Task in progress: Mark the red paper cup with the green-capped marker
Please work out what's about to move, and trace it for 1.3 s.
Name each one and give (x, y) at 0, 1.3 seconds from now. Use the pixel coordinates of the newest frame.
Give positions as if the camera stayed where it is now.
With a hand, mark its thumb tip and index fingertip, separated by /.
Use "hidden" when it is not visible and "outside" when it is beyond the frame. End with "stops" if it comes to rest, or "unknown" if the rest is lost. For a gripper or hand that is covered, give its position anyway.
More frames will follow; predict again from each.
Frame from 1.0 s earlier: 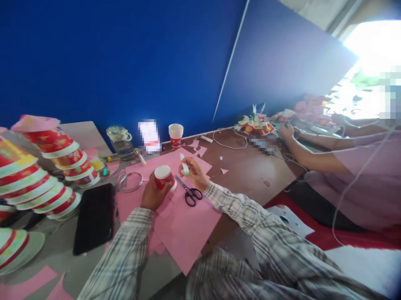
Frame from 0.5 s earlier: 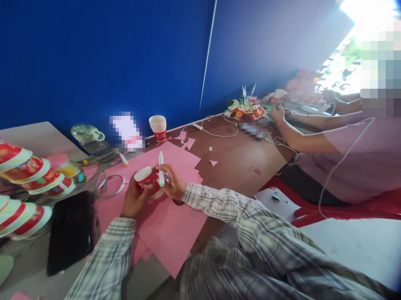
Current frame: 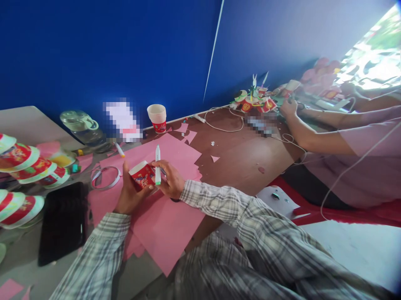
white marker with green cap: (158, 165) (157, 178)
left hand: (152, 186)/(127, 160) (141, 177)/(134, 161)
right hand: (156, 178)/(151, 164) (158, 192)/(164, 187)

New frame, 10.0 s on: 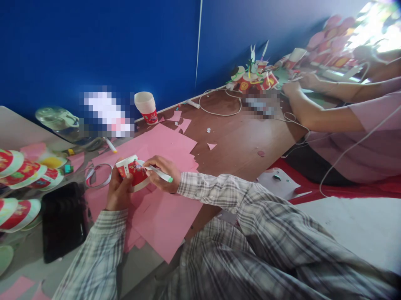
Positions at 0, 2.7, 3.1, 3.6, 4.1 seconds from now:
right hand: (149, 171)/(144, 166) (147, 176)/(141, 167) (149, 175)/(146, 176) (147, 176)/(142, 167) (147, 176)/(142, 167)

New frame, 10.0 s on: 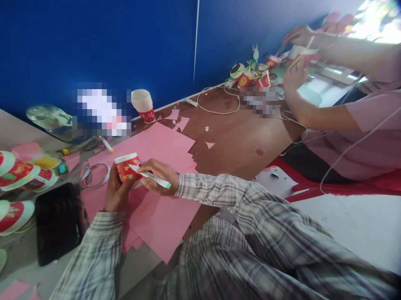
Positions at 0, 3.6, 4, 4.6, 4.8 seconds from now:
white marker with green cap: (154, 178) (157, 172) (157, 171) (156, 178) (154, 179)
right hand: (144, 179)/(138, 172) (147, 169)/(142, 165) (147, 169)/(143, 164) (145, 176)/(140, 170) (144, 179)/(138, 172)

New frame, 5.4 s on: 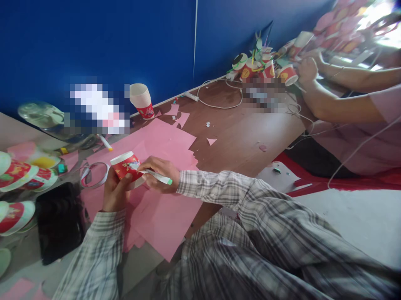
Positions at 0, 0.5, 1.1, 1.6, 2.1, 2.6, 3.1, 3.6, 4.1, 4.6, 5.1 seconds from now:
white marker with green cap: (156, 177) (158, 172) (157, 171) (158, 173) (156, 179) (151, 183) (155, 180) stops
right hand: (145, 174)/(139, 171) (147, 169)/(141, 166) (147, 169)/(141, 166) (147, 170)/(141, 167) (144, 178)/(138, 173) (142, 187)/(135, 178) (143, 180)/(138, 172) stops

